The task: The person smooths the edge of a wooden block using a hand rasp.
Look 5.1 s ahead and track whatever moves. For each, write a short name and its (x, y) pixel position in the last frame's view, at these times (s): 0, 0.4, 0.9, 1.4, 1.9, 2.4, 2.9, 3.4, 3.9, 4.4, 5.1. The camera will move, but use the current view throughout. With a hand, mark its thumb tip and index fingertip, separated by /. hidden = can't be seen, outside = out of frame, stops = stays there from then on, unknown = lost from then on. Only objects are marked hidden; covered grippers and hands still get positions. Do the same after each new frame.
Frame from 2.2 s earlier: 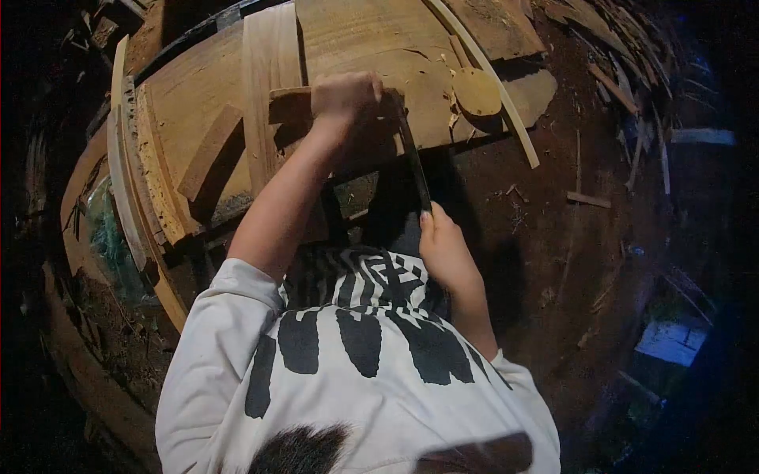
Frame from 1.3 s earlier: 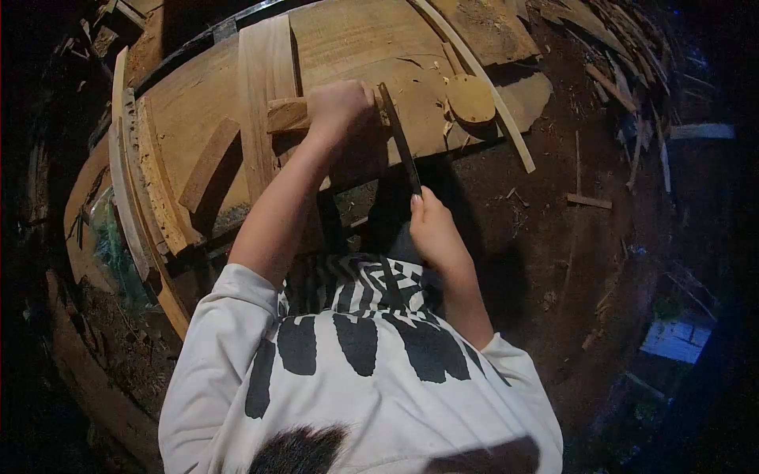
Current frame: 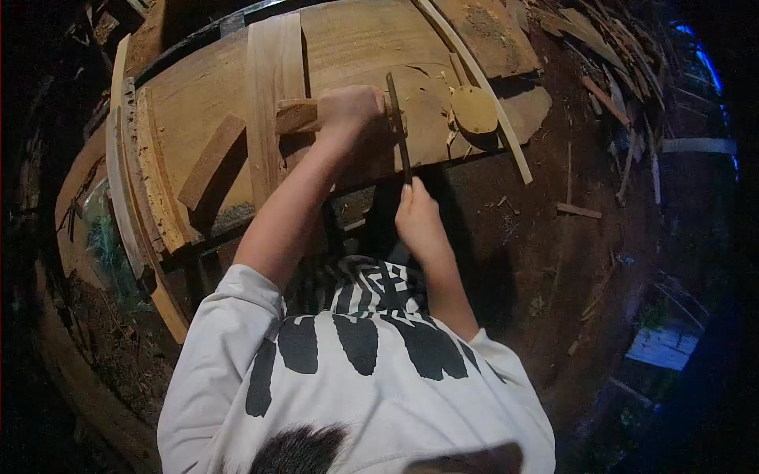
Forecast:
long dark metal rasp: (400, 129) (403, 141) (402, 129) (403, 127) (393, 84) (402, 120) (403, 92) (402, 121) (391, 86) (400, 114) (395, 103)
left hand: (376, 95)/(365, 106) (378, 93)/(363, 106) (378, 97)/(365, 103) (375, 97)/(368, 107) (382, 98)/(371, 105) (378, 102)/(371, 108) (390, 108)/(372, 116) (376, 95)/(366, 106) stops
right hand: (407, 186)/(407, 190) (405, 201)/(404, 204) (410, 185)/(408, 186) (415, 182)/(412, 185) (403, 130)/(404, 136) (413, 174)/(411, 173) (408, 147)/(406, 148) (408, 176)/(407, 179) (398, 133)/(396, 137) (409, 167)/(407, 168) (400, 153)/(399, 153)

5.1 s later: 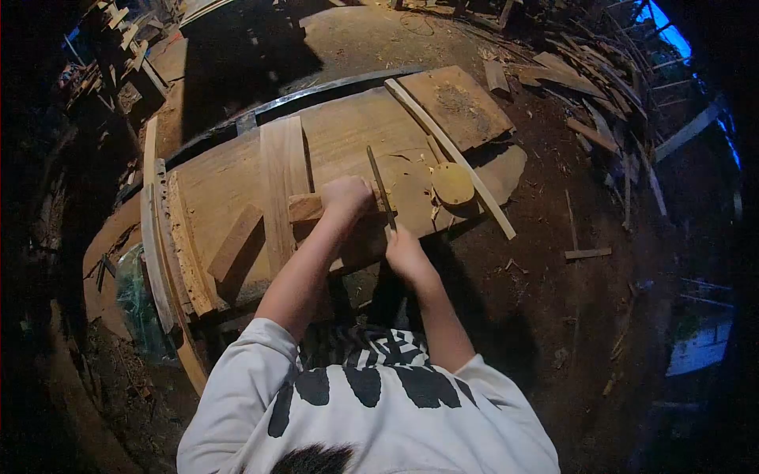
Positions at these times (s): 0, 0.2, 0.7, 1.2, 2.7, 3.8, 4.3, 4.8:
long dark metal rasp: (382, 190) (383, 192) (380, 181) (385, 197) (391, 211) (391, 206) (393, 215) (389, 201)
left hand: (362, 183)/(357, 191) (363, 182)/(357, 190) (361, 181)/(356, 190) (364, 180)/(354, 190) (360, 186)/(356, 190) (371, 189)/(358, 172) (356, 202)/(350, 191) (357, 204)/(353, 193)
right hand: (390, 231)/(391, 232) (392, 237)/(394, 237) (388, 220)/(389, 220) (398, 240)/(398, 240) (400, 260)/(402, 260) (397, 252)/(399, 250) (400, 264)/(403, 261) (398, 246)/(398, 245)

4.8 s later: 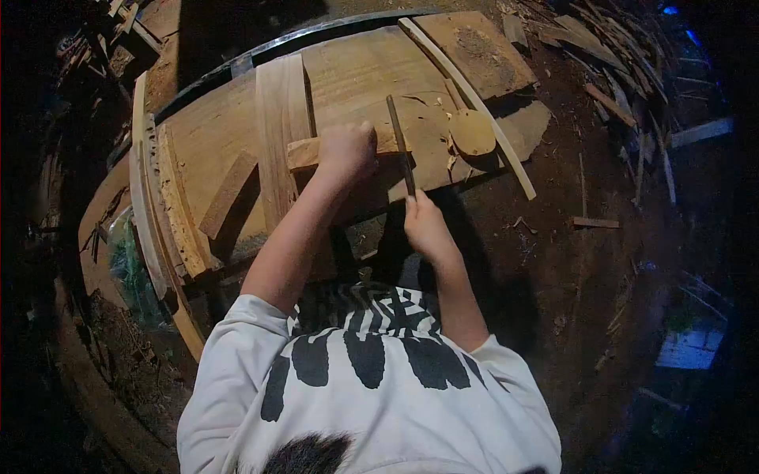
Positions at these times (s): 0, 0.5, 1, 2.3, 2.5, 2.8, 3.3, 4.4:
long dark metal rasp: (402, 147) (402, 149) (405, 164) (405, 165) (392, 126) (403, 158) (397, 138) (394, 124)
left hand: (365, 149)/(360, 137) (377, 162)/(361, 138) (375, 160)/(360, 139) (372, 154)/(362, 145) stops
right hand: (411, 198)/(410, 196) (409, 201)/(410, 202) (415, 217)/(413, 225) (418, 219)/(416, 222) (404, 174)/(404, 174) (409, 212)/(411, 212) (405, 192)/(408, 193) (400, 175)/(403, 177)

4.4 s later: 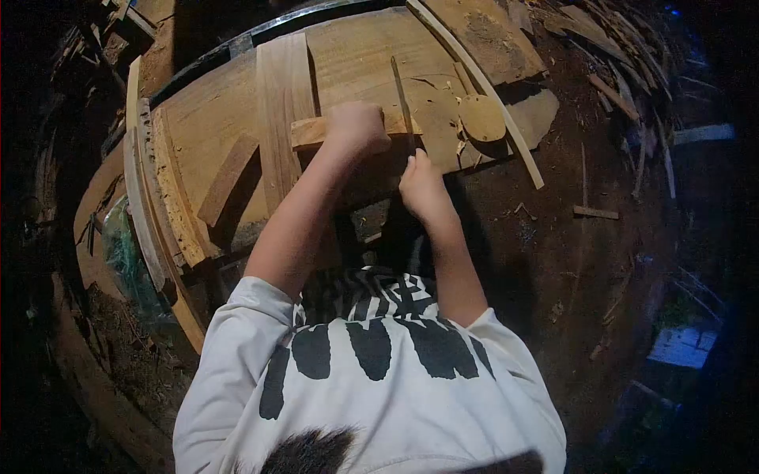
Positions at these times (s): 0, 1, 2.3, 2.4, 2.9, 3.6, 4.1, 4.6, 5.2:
long dark metal rasp: (404, 107) (410, 145) (409, 139) (405, 121) (410, 133) (402, 113) (408, 136) (411, 139) (414, 157)
left hand: (377, 137)/(369, 128) (386, 132)/(368, 121) (384, 112)/(372, 122) stops
right hand: (410, 160)/(413, 162) (420, 199)/(421, 199) (418, 198)/(419, 193) (416, 173)/(416, 171) (422, 188)/(421, 187) (413, 164)/(413, 164) (416, 191)/(418, 190) (426, 193)/(424, 193) (427, 213)/(424, 212)

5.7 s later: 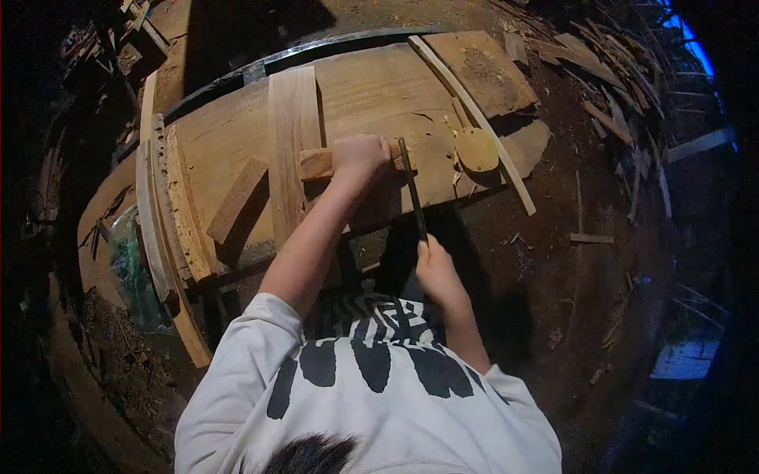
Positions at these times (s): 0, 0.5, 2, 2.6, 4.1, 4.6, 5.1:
long dark metal rasp: (413, 190) (407, 163) (415, 181) (413, 179) (398, 137) (408, 166) (416, 190)
right hand: (423, 243)/(422, 239) (416, 211)/(415, 214) (429, 233)/(427, 232) (423, 230)/(423, 232) (409, 183)/(408, 187) (419, 216)/(417, 213) (429, 245)/(427, 241)

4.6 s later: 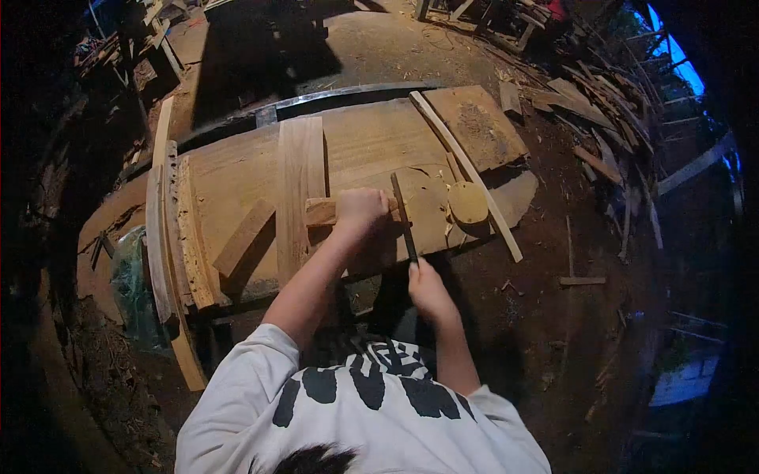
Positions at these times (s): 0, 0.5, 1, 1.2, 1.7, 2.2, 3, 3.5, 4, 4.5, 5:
long dark metal rasp: (404, 218) (411, 240) (406, 219) (411, 235) (410, 233) (403, 208) (411, 237) (408, 235) (403, 211) (398, 195) (401, 204)
right hand: (413, 264)/(411, 261) (422, 290)/(420, 287) (416, 264)/(414, 262) (423, 284)/(421, 284) (422, 283)/(422, 278) (412, 254)/(413, 255) (421, 285)/(420, 284) (420, 284)/(420, 285) (411, 256)/(410, 257) (406, 234)/(405, 236) (409, 245)/(408, 244)

